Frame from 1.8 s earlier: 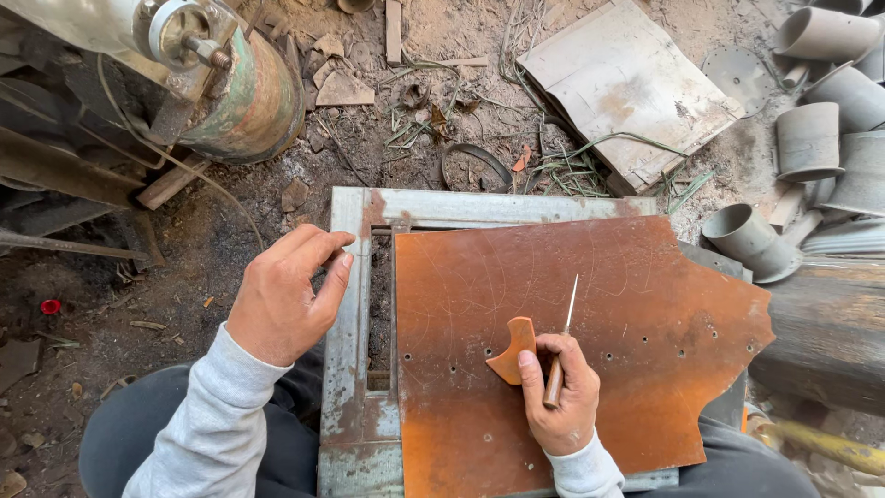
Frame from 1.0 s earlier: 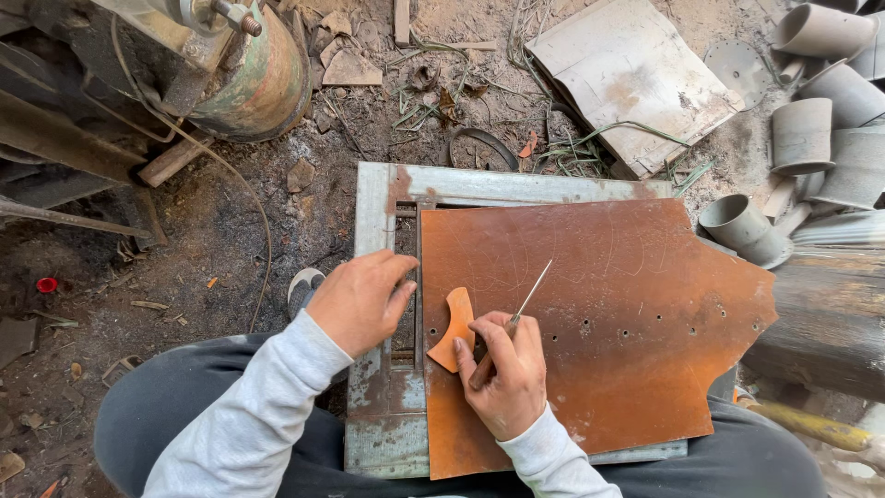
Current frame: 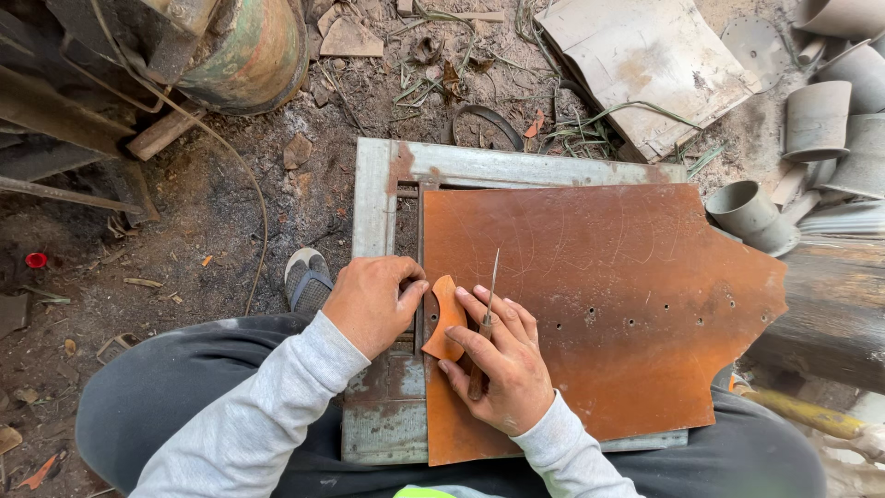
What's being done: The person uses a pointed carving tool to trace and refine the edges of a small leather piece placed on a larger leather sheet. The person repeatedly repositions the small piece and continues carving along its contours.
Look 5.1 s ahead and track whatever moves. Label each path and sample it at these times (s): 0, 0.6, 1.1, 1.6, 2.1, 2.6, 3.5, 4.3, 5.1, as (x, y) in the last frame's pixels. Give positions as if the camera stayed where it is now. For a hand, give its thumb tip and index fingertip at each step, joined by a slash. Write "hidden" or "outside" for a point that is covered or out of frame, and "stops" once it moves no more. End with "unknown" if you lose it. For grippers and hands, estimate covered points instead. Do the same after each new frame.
small orange curved template piece: (447, 318) (445, 316) (444, 314) (445, 314) (448, 316) (448, 316) (449, 314) (450, 312) (459, 304)
left hand: (423, 284)/(419, 278) (424, 287)/(418, 280) (421, 292)/(421, 284) (416, 293)/(421, 285) (427, 290)/(423, 285) (416, 296)/(423, 288) (417, 304)/(426, 292) (418, 301)/(427, 288) (447, 332)/(453, 288)
right hand: (447, 363)/(452, 331) (452, 360)/(449, 331) (453, 359)/(448, 332) (452, 357)/(451, 333) (454, 358)/(451, 338) (453, 359)/(450, 341) (455, 359)/(451, 338) (452, 355)/(453, 337) (465, 351)/(464, 317)

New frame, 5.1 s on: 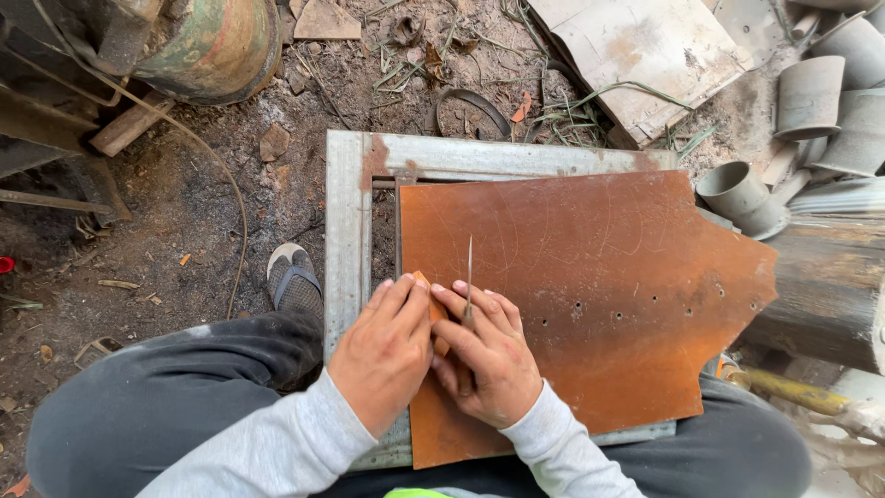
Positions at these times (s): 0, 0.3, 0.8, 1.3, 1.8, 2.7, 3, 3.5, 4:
small orange curved template piece: (433, 307) (429, 307) (428, 305) (427, 310) (431, 317) (428, 322) (429, 326) stops
wooden-handled pointed awl: (466, 325) (554, 297) (499, 276) (494, 277) (502, 325) (474, 435) (466, 427) (462, 418) (459, 423)
left hand: (421, 337)/(425, 291) (434, 343)/(422, 302) (430, 347)/(422, 300) (422, 353)/(423, 304) (429, 358)/(424, 312) (431, 355)/(421, 317) (409, 330)/(403, 324) (405, 334)/(406, 326) (406, 339)/(410, 327)
right hand: (440, 355)/(438, 320) (527, 271)/(509, 274) (468, 265)/(458, 265) (462, 267)/(453, 271) (478, 313)/(463, 315) (458, 412)/(449, 405) (441, 404)/(431, 395) (433, 392)/(423, 387) (436, 398)/(425, 391)

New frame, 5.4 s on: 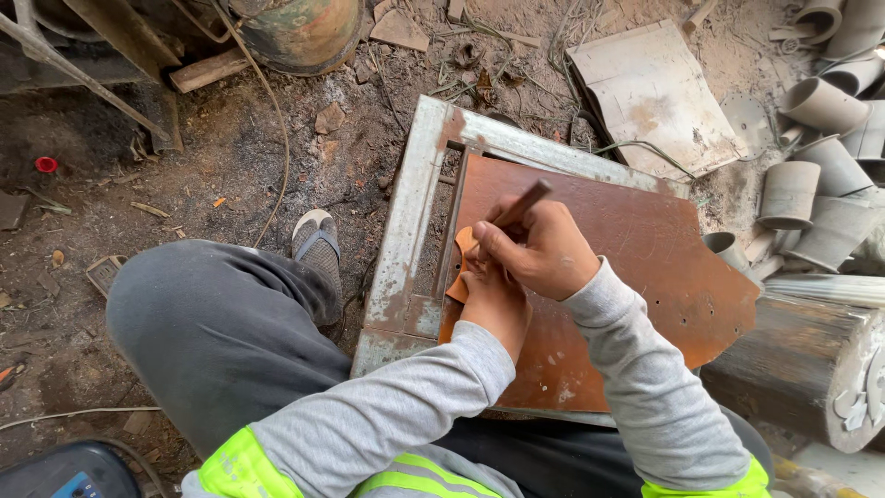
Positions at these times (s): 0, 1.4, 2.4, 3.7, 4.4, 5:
small orange curved template piece: (463, 263) (465, 270) (468, 273) (547, 242) (395, 175) (472, 275)
wooden-handled pointed awl: (512, 213) (475, 191) (490, 310) (591, 296) (612, 299) (517, 324)
left hand: (504, 301)/(495, 274) (507, 301)/(501, 275) (424, 205)/(422, 202) (415, 203)/(415, 199) (381, 153)/(387, 142) (458, 257)/(450, 218)
right hand: (481, 231)/(485, 242) (457, 219)/(474, 219) (453, 321)/(477, 290) (574, 272)/(576, 257) (600, 274)/(600, 249) (484, 315)/(500, 287)

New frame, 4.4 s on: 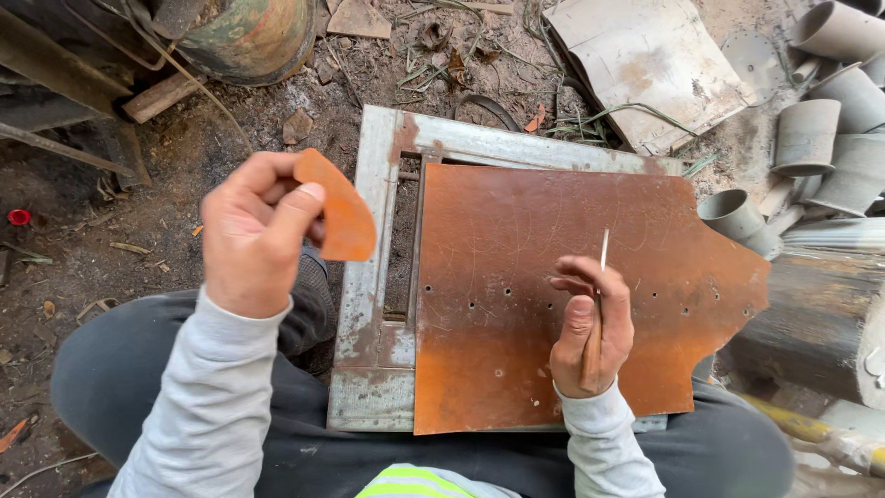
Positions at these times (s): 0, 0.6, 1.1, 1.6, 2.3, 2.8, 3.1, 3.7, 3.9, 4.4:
small orange curved template piece: (339, 210) (446, 298) (445, 293) stops
wooden-handled pointed awl: (596, 318) (499, 348) (483, 347) stops
left hand: (318, 190)/(325, 175) (430, 281)/(416, 239) (414, 276)/(431, 251) (415, 278)/(433, 249) (403, 265)/(417, 245) (398, 268)/(416, 253) (399, 272)/(418, 256) (407, 276)/(422, 254) (406, 276)/(423, 253) (408, 275)/(427, 247)
right hand: (581, 292)/(579, 261) (463, 341)/(476, 310) (455, 340)/(462, 313) stops

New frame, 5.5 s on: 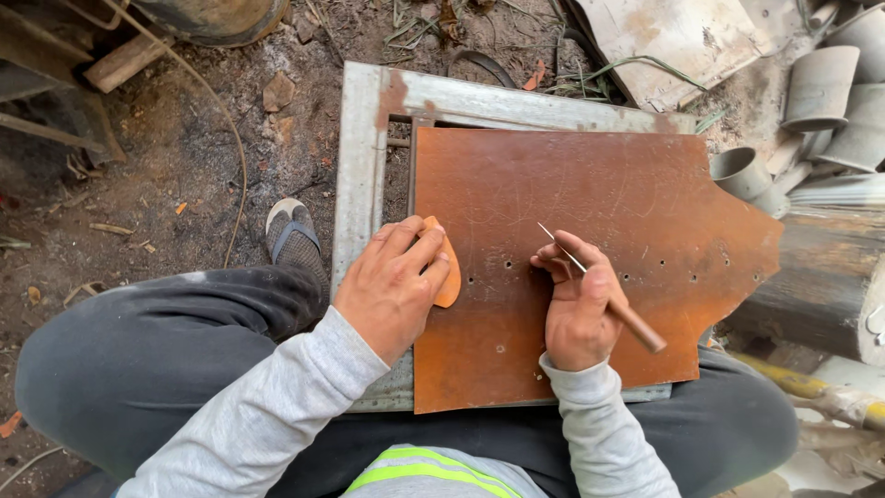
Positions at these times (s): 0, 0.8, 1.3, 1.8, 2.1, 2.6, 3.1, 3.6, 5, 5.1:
small orange curved template piece: (444, 266) (442, 250) (434, 229) (431, 229) (431, 228) (431, 231) (431, 229) (406, 251) (468, 242) (498, 251)
wooden-handled pointed awl: (606, 292) (565, 259) (479, 162) (452, 153) (449, 154) (470, 155) (484, 161) (589, 216) (590, 293) (582, 298)
left hand: (421, 287)/(439, 253) (438, 301)/(439, 242) (455, 313)/(437, 268) (453, 314)/(440, 282) (453, 312)/(442, 279) (451, 309)/(443, 276) (451, 309)/(444, 276) (437, 304)/(418, 282) (458, 212)/(463, 193) (489, 221)/(491, 205)
right hand: (602, 265)/(569, 234) (518, 241)/(511, 231) (446, 170)/(448, 187) (419, 179)/(433, 195) (415, 182)/(429, 195) (433, 171)/(441, 188) (447, 169)/(449, 189) (560, 212)/(547, 227) (568, 253)/(559, 246) (543, 272)/(560, 253)

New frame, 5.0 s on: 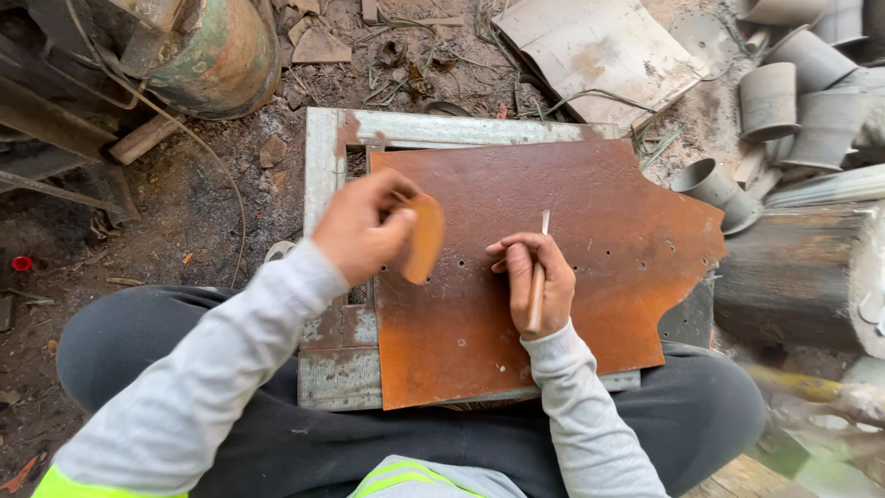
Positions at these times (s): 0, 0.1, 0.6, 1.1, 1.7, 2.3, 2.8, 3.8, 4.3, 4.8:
small orange curved template piece: (423, 239) (454, 247) (456, 252) (446, 258) (447, 254) (448, 256) (450, 259) (446, 261) (449, 257) (457, 263)
wooden-handled pointed awl: (538, 277) (526, 277) (493, 296) (485, 305) (487, 297) (484, 298) (486, 298) (490, 300) (489, 303) (568, 214)
left hand: (411, 213)/(416, 198) (442, 221)/(444, 209) (387, 201)/(397, 189) (405, 222)/(417, 211) (389, 200)/(393, 186) (384, 187)/(390, 171) (380, 177)/(384, 157) (391, 202)/(390, 189) (420, 247)/(424, 232) (467, 306)/(474, 278)
right hand: (514, 242)/(507, 238) (490, 259)/(501, 240) (458, 299)/(467, 265) (451, 307)/(455, 279) (451, 302)/(458, 267) (450, 304)/(456, 267) (449, 304)/(459, 270) (452, 307)/(460, 273) (453, 309)/(460, 273) (533, 214)/(525, 213)

